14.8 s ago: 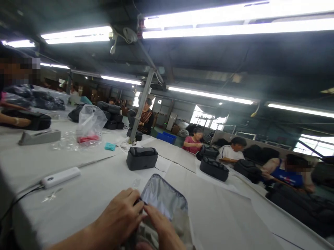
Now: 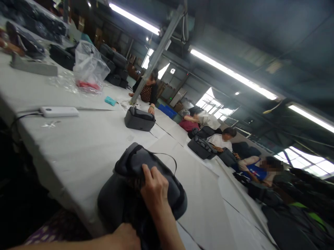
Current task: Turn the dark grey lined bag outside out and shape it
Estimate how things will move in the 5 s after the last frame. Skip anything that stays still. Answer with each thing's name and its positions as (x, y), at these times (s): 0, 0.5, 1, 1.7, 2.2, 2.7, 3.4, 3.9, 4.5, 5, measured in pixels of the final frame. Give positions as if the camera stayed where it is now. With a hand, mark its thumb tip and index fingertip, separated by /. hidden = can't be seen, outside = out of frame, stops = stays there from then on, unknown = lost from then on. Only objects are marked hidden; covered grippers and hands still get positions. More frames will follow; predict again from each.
dark grey lined bag: (141, 194) (139, 201) (148, 186) (151, 177) (146, 191) (143, 201) (140, 211) (142, 200) (148, 201) (141, 196)
right hand: (146, 175)/(142, 167) (118, 190)/(121, 177) (129, 167)/(133, 167) (139, 168)/(132, 165) (127, 191)/(129, 171) (141, 240)/(139, 228) outside (148, 246)/(144, 248) (200, 222)/(194, 207) (169, 198)/(169, 187)

